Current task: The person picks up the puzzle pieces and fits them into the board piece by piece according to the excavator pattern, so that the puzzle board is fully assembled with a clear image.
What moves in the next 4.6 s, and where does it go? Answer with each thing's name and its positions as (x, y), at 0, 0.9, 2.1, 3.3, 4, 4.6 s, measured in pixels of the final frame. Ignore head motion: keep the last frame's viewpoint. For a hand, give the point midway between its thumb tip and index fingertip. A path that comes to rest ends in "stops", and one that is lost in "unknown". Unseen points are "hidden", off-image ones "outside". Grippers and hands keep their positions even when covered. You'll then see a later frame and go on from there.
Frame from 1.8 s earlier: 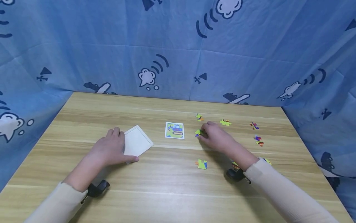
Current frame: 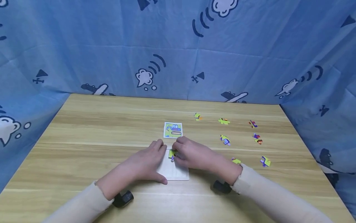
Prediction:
green puzzle piece with excavator arm joint: (172, 155) (168, 155) (162, 153) stops
right hand: (181, 154) (177, 156) (171, 155) (228, 140) (229, 141) (225, 142)

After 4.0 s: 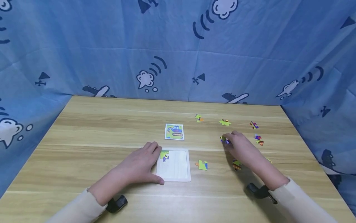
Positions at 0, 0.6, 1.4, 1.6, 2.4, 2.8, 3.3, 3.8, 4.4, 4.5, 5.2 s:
green and blue puzzle piece with cab front: (225, 140) (219, 140) (182, 153) (177, 155) (174, 154) stops
right hand: (230, 142) (226, 143) (189, 154) (184, 155) (179, 156) (180, 156) (180, 158) (180, 158) (183, 155) (188, 153) (236, 151)

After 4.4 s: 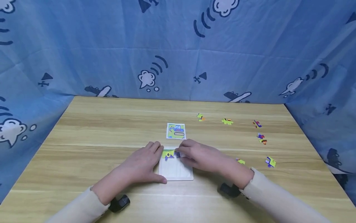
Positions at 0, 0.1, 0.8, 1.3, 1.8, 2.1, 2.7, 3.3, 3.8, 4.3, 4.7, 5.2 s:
green and blue puzzle piece with cab rear: (270, 162) (270, 162) (270, 162) (270, 162) (271, 162) (271, 163) (264, 157) (219, 149) (198, 154) (186, 154) (184, 154) (183, 155)
right hand: (185, 155) (190, 153) (239, 150) (278, 165) (276, 165) (276, 164) (270, 159) (225, 150) (205, 154) (193, 155) (191, 155) (190, 157)

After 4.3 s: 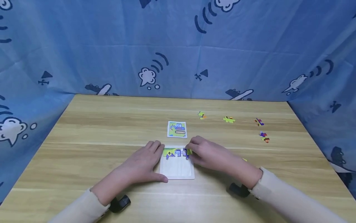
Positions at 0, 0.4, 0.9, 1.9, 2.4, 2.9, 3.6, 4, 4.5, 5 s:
green puzzle piece with orange bucket: (202, 115) (202, 115) (202, 115) (202, 115) (202, 115) (203, 119) (206, 123) stops
right hand: (194, 154) (192, 154) (191, 156) (193, 154) (209, 124) (208, 119) (211, 122) (212, 125) stops

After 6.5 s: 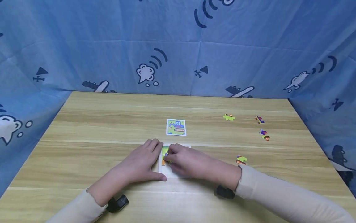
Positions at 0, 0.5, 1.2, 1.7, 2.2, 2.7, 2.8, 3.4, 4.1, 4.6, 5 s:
right hand: (174, 162) (174, 162) (174, 163) (174, 162) (174, 162) (174, 162) (174, 162) (175, 163) (203, 147) (250, 135) (269, 136)

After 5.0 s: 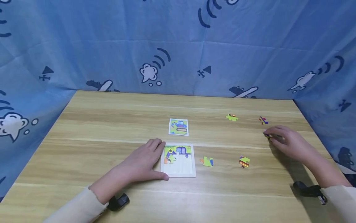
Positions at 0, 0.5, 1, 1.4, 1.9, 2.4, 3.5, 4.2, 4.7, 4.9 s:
blue and red puzzle piece with excavator body: (268, 135) (270, 136) (268, 136) (263, 135) (227, 138) (193, 154) (177, 161) stops
right hand: (273, 137) (274, 138) (273, 138) (270, 137) (234, 140) (201, 156) (185, 161) (184, 160) (184, 161) (187, 159)

